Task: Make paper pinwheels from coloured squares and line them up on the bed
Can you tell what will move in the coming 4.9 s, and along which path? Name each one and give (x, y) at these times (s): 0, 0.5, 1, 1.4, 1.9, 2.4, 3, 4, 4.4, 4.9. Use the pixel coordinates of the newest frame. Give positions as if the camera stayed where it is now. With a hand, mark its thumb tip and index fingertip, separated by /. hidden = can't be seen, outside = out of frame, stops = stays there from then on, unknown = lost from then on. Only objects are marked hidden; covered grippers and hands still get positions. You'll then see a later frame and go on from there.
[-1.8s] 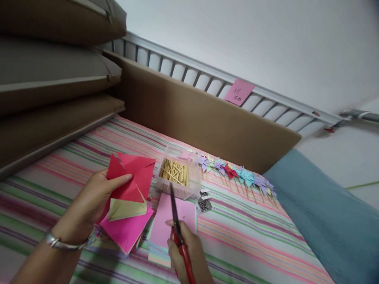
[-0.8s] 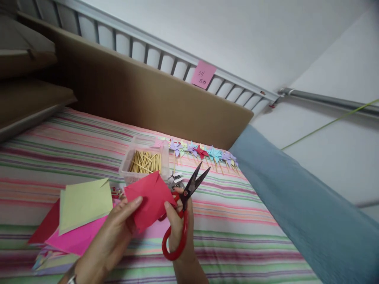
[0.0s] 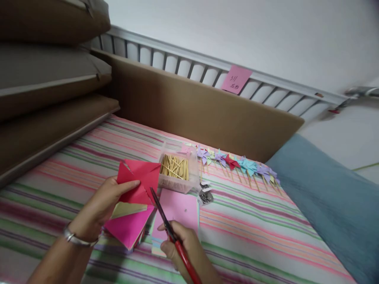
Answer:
red paper square with diagonal cuts: (140, 181) (141, 183) (143, 183) (143, 184) (142, 185) (147, 196) (179, 210) (141, 183) (144, 186) (142, 188)
red-handled scissors: (171, 233) (169, 236) (169, 236) (169, 237) (169, 238) (197, 221) (210, 217) (171, 236) (171, 238) (170, 239)
left hand: (144, 183)/(145, 183) (146, 184)/(147, 185) (146, 185)/(147, 185) (147, 185)/(147, 186) (145, 186)/(147, 186) (150, 195)/(149, 198) (178, 206)/(178, 209) (146, 185)/(146, 185) (147, 187)/(147, 187) (144, 188)/(145, 189)
right hand: (158, 246)/(157, 233) (157, 250)/(155, 239) (157, 248)/(155, 238) (156, 247)/(155, 238) (155, 249)/(155, 240) (181, 221)/(182, 203) (195, 214)/(198, 202) (159, 245)/(157, 236) (159, 248)/(157, 240) (159, 251)/(156, 242)

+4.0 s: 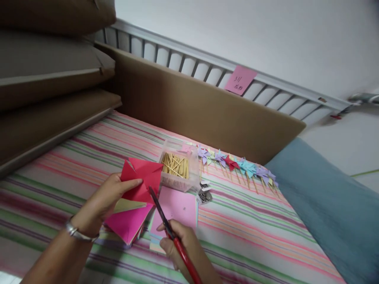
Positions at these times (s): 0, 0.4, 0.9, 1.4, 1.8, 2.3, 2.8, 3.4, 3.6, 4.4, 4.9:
red paper square with diagonal cuts: (143, 180) (145, 183) (143, 184) (144, 184) (144, 184) (141, 185) (172, 223) (182, 203) (162, 186) (141, 185) (142, 188)
red-handled scissors: (171, 233) (170, 235) (169, 235) (168, 236) (168, 235) (194, 222) (201, 221) (209, 218) (192, 222) (169, 234) (169, 236)
left hand: (148, 182)/(147, 182) (148, 183)/(148, 184) (146, 185)/(146, 185) (147, 186)/(147, 186) (147, 185)/(147, 185) (144, 186)/(145, 188) (174, 224)/(174, 225) (185, 201)/(183, 200) (167, 187)/(164, 184) (147, 186)/(148, 181) (146, 189)/(147, 187)
right hand: (158, 241)/(156, 232) (158, 244)/(156, 236) (158, 247)/(155, 238) (156, 247)/(155, 239) (156, 245)/(155, 239) (181, 226)/(179, 211) (186, 222)/(190, 207) (194, 212)/(199, 201) (177, 222)/(180, 204) (159, 246)/(155, 235) (159, 249)/(155, 238)

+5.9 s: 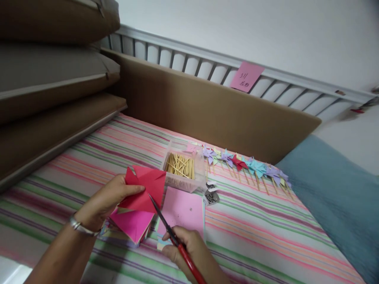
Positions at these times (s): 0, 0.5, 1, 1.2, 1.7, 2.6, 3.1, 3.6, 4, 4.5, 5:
red paper square with diagonal cuts: (146, 188) (156, 197) (181, 227) (187, 210) (174, 194) (148, 184) (149, 185) (149, 185) (149, 186) (148, 185) (143, 178)
red-handled scissors: (174, 237) (205, 219) (205, 224) (217, 217) (207, 218) (176, 236) (176, 236) (176, 236) (176, 236) (177, 237) (209, 254)
left hand: (150, 189)/(149, 186) (158, 198)/(158, 198) (182, 228)/(182, 228) (186, 210)/(185, 210) (178, 194)/(176, 191) (152, 184)/(151, 183) (152, 185)/(152, 186) (152, 187)/(151, 187) (152, 187)/(151, 186) (150, 186)/(150, 184) (145, 180)/(148, 176)
right hand: (162, 251)/(162, 244) (192, 222)/(192, 203) (194, 225)/(194, 205) (204, 212)/(207, 200) (193, 213)/(196, 200) (165, 248)/(161, 234) (166, 248)/(160, 234) (166, 247)/(161, 234) (165, 249)/(160, 235) (164, 248)/(162, 237) (212, 273)/(203, 253)

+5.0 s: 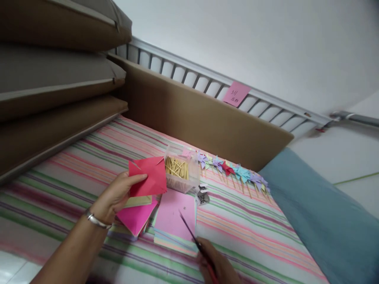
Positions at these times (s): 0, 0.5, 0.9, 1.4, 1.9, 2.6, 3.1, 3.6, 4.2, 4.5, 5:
red paper square with diagonal cuts: (148, 176) (154, 174) (173, 181) (176, 187) (170, 186) (169, 184) (177, 192) (177, 194) (179, 194) (179, 195) (180, 201)
red-handled scissors: (200, 247) (241, 249) (245, 247) stops
left hand: (151, 177)/(152, 174) (153, 177)/(155, 172) (174, 182)/(177, 182) (179, 187)/(178, 187) (172, 187)/(170, 182) (172, 185)/(170, 182) (180, 193)/(178, 192) (180, 194)/(179, 196) (182, 195)/(182, 193) (182, 196)/(183, 191) (184, 201)/(182, 198)
right hand: (203, 260)/(195, 244) (213, 222)/(211, 217) (178, 191)/(174, 196) (179, 196)/(178, 201) (181, 205)/(172, 195) (173, 206)/(166, 205) (181, 200)/(179, 200) (181, 200)/(181, 202) (183, 200)/(182, 202) (183, 200)/(182, 201) (188, 199)/(191, 187)

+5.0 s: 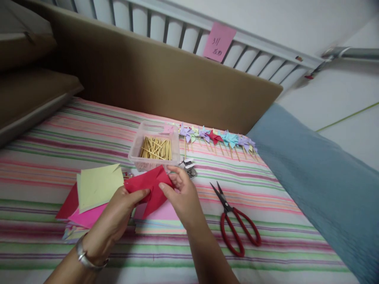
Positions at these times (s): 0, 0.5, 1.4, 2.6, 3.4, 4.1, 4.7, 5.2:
red paper square with diagonal cuts: (151, 189) (155, 195) (154, 186) (157, 186) (154, 188) (152, 191) (158, 183) (155, 184)
left hand: (154, 188)/(154, 185) (159, 194)/(161, 187) (157, 186)/(158, 184) (154, 184)/(151, 184) (156, 191)/(151, 196) (154, 192)/(148, 196) (157, 186)/(156, 182) (155, 185)/(157, 181)
right hand: (161, 184)/(164, 169) (156, 190)/(157, 178) (158, 182)/(162, 172) (160, 181)/(164, 170) (157, 184)/(159, 173) (153, 190)/(154, 178) (160, 182)/(164, 171) (156, 184)/(161, 175)

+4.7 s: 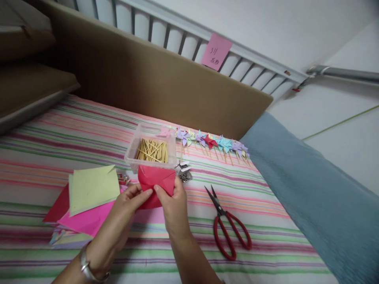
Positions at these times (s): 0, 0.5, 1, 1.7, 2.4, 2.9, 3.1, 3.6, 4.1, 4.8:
red paper square with diagonal cuts: (155, 185) (151, 186) (133, 182) (135, 181) (143, 186) (145, 188) (146, 189) (151, 206) (155, 202) (153, 193)
left hand: (153, 188)/(152, 185) (152, 187)/(153, 184) (134, 179)/(133, 178) (138, 182)/(135, 182) (147, 191)/(143, 193) unknown
right hand: (156, 185)/(161, 174) (152, 187)/(157, 178) (154, 191)/(156, 176) (142, 199)/(137, 200) (148, 195)/(145, 197) (151, 196)/(147, 197) (150, 196)/(148, 198) (151, 209)/(149, 185) (155, 201)/(154, 177) (155, 190)/(162, 170)

